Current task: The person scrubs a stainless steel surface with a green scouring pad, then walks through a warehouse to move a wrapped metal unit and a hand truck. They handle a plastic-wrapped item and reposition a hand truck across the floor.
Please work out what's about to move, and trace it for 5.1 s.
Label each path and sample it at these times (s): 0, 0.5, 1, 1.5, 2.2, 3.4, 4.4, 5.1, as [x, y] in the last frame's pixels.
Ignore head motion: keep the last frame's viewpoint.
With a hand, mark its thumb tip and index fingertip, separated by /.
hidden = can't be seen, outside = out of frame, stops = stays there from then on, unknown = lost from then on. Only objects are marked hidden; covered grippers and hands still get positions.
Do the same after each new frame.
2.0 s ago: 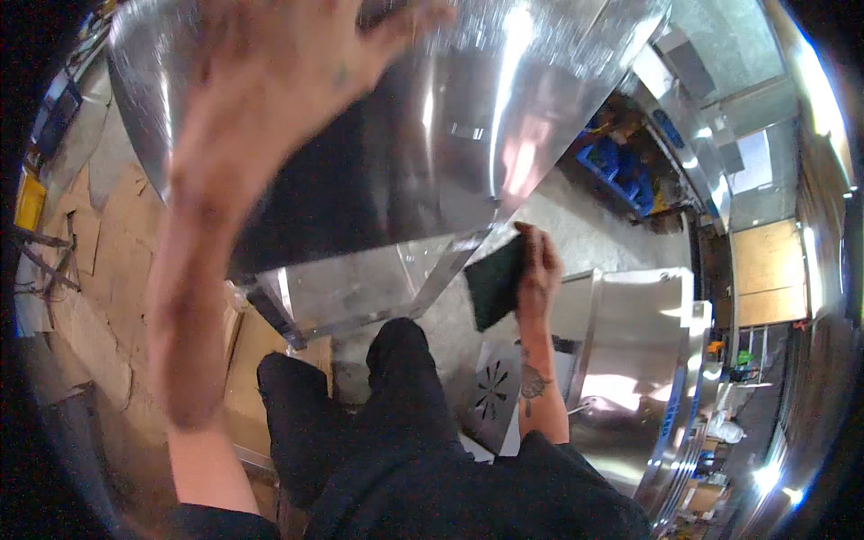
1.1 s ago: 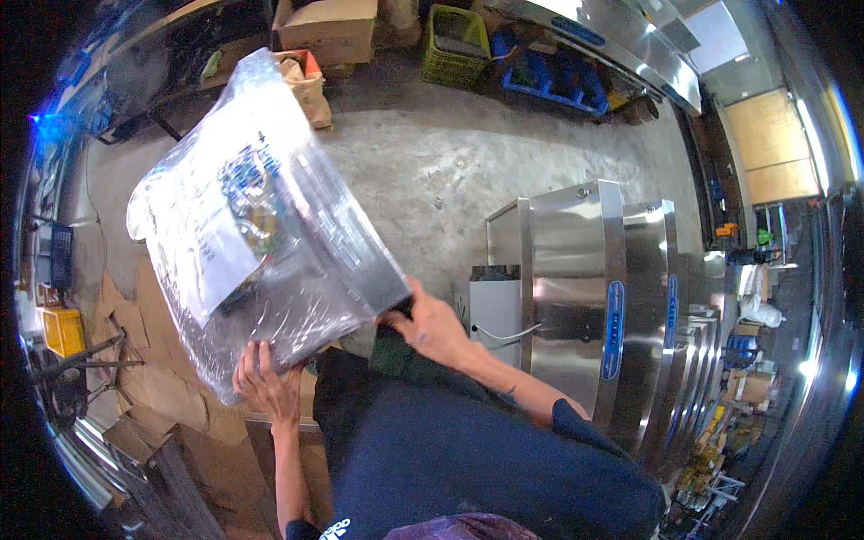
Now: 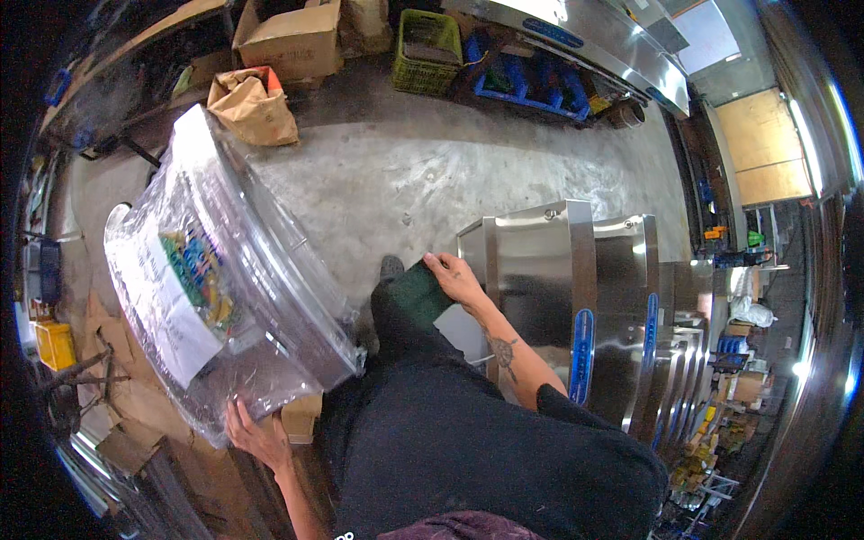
green scouring pad: [421, 293] [434, 193] [486, 131] [547, 119] [513, 81] [292, 79] [516, 85] [664, 144]
plastic-wrapped stainless steel unit with paper label: [227, 277] [244, 262] stops
left hand: [266, 412]/[237, 402] [338, 404]/[323, 411] [401, 134]/[392, 139] [556, 102]/[547, 104] [517, 76]/[505, 75] [288, 76]/[280, 81] [528, 76]/[520, 69] [670, 135]/[666, 133]
right hand: [426, 255]/[429, 267] [440, 160]/[443, 174] [510, 104]/[504, 117] [572, 116]/[566, 126] [567, 82]/[563, 91] [365, 32]/[364, 39] [617, 171]/[611, 175] [626, 226]/[621, 227]

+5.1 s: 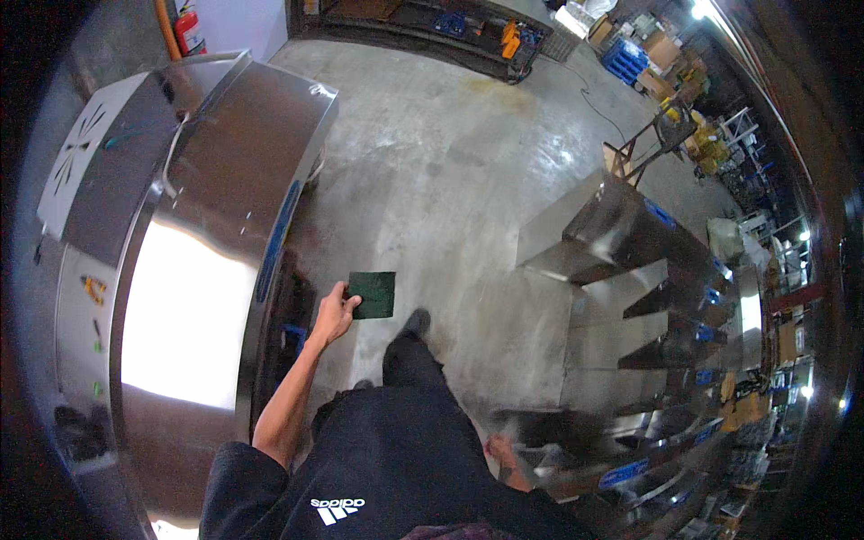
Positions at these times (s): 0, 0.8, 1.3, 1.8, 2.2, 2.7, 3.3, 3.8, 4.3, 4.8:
green scouring pad: [371, 294] [385, 104] [341, 83] [287, 94] [216, 130] [195, 134] [195, 134] hidden hidden hidden
left hand: [359, 298]/[349, 289] [380, 96]/[371, 99] [342, 72]/[332, 78] [289, 80]/[290, 88] [220, 116]/[219, 121] [245, 115]/[246, 119] [408, 84]/[409, 82] [445, 130]/[446, 133] [467, 184]/[467, 187] [452, 278]/[455, 272]
right hand: [486, 434]/[484, 440] [457, 115]/[456, 118] [458, 130]/[461, 136] [395, 44]/[396, 46] [358, 36]/[360, 40] [311, 32]/[313, 36] [309, 47]/[312, 48] [339, 115]/[335, 122] [374, 213]/[370, 219] [330, 355]/[326, 355]

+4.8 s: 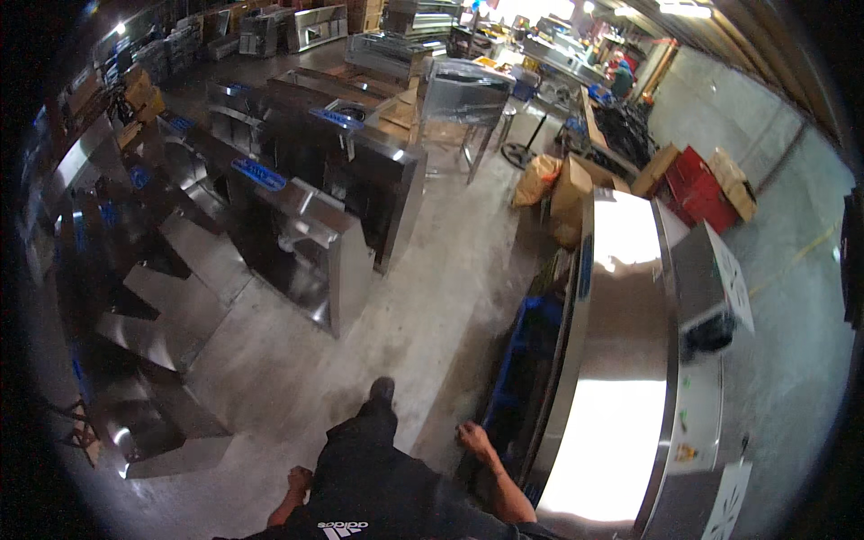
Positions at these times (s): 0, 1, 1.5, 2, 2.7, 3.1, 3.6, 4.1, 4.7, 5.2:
plastic-wrapped stainless steel unit with paper label: [464, 105] [464, 105] [464, 105] [442, 93] [440, 95] [445, 95] [433, 124] [440, 119] [435, 105] [416, 157]
left hand: [312, 468]/[307, 471] [434, 161]/[436, 164] [421, 67]/[413, 68] [420, 61]/[409, 65] [401, 57]/[394, 63] [405, 55]/[393, 66] [438, 136]/[436, 141] [435, 106]/[430, 114] [448, 74]/[441, 83] [424, 118]/[419, 132]
right hand: [456, 427]/[458, 426] [523, 214]/[523, 222] [510, 123]/[505, 129] [507, 81]/[501, 84] [498, 74]/[495, 78] [496, 77]/[495, 84] [502, 69]/[499, 74] [477, 67]/[473, 68] [468, 62]/[464, 66] [456, 84]/[455, 90]

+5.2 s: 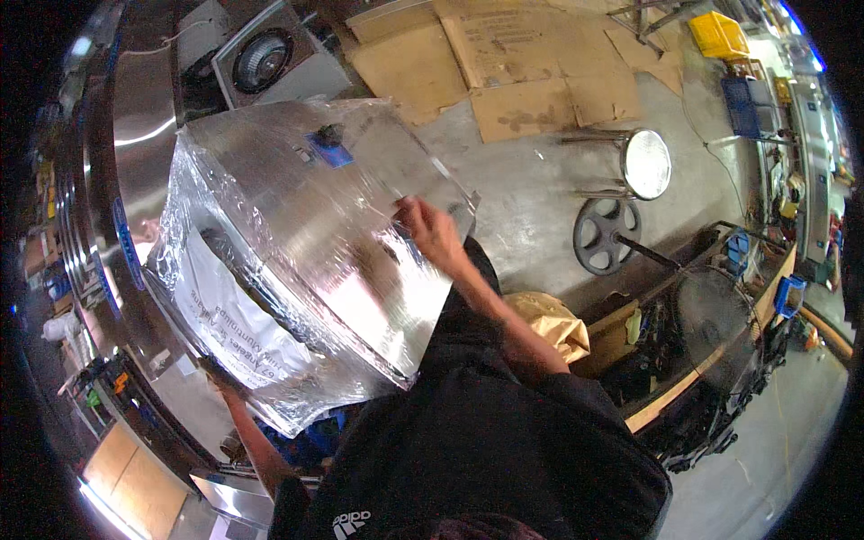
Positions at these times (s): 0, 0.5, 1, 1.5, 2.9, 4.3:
plastic-wrapped stainless steel unit with paper label: [297, 256] [295, 262] [305, 267] [308, 260] [251, 203] [289, 202]
left hand: [199, 359]/[210, 346] [224, 360]/[212, 355] [219, 368]/[213, 365] [217, 380]/[219, 376] [144, 271]/[154, 277] [190, 303]/[192, 316]
right hand: [404, 208]/[402, 210] [402, 203]/[384, 199] [480, 234]/[483, 239] [462, 220]/[463, 218] [409, 149]/[414, 139] [468, 218]/[467, 221]

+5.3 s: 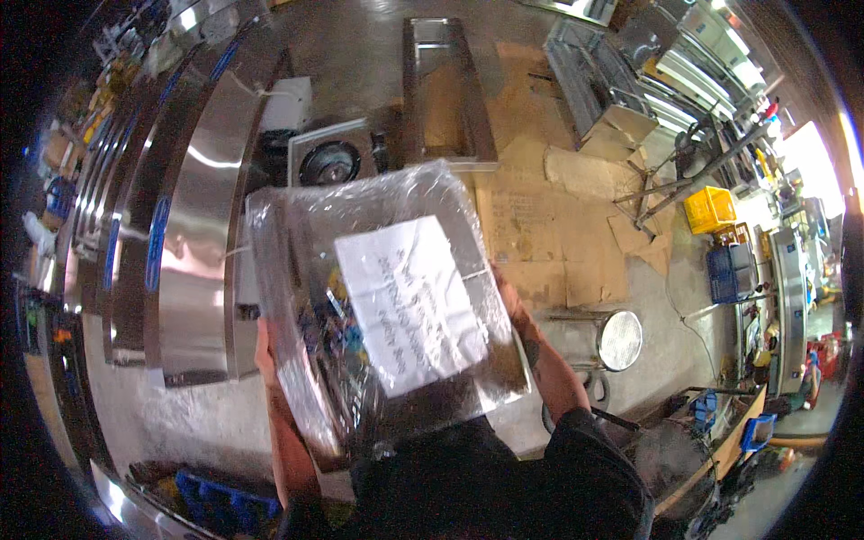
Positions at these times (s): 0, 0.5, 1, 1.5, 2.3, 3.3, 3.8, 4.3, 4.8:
plastic-wrapped stainless steel unit with paper label: [385, 310] [386, 300] [401, 292] [408, 282] [403, 266] [412, 271] [403, 267] [406, 264] [410, 256]
left hand: [268, 327]/[284, 315] [273, 327]/[288, 317] [291, 294]/[288, 277] [281, 235]/[270, 219] [279, 229]/[259, 204] [271, 219]/[252, 199] [277, 232]/[261, 204] [310, 259]/[290, 241] [314, 262]/[291, 258]
right hand: [486, 268]/[474, 267] [494, 283]/[485, 283] [524, 318]/[505, 312] [488, 337]/[488, 322] [515, 274]/[509, 282] [517, 282]/[521, 275] [518, 278]/[522, 275] [564, 213]/[544, 207] [597, 223]/[573, 213]

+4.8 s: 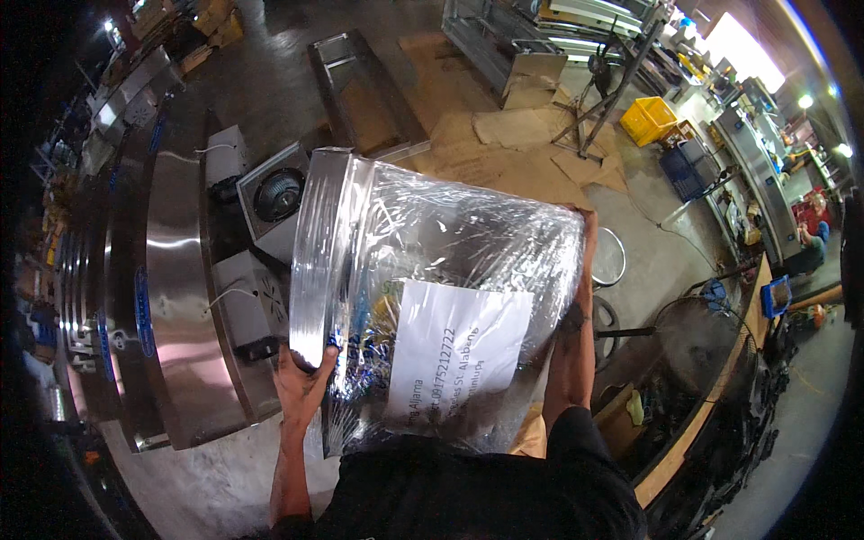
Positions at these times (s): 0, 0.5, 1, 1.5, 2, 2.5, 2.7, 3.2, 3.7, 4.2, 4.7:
plastic-wrapped stainless steel unit with paper label: [429, 308] [479, 264] [502, 248] [507, 239] [489, 260] [494, 263] [505, 258] [537, 222] [542, 234] [557, 202] [557, 202]
left hand: [333, 349]/[305, 350] [377, 296]/[342, 294] [387, 264]/[357, 258] [397, 259]/[368, 245] [403, 290]/[368, 281] [435, 277]/[395, 260] [458, 257]/[415, 249] [511, 175]/[464, 163] [516, 182]/[478, 171] [335, 394]/[331, 397] [296, 354]/[296, 358]
right hand: [594, 210]/[566, 205] [655, 239]/[631, 224] [683, 249]/[662, 229] [662, 274]/[646, 252] [656, 245]/[634, 225] [646, 239]/[628, 227] [649, 222]/[626, 212] [651, 272]/[639, 258] [637, 248]/[621, 231] [373, 237]/[359, 227] [318, 182]/[311, 178]

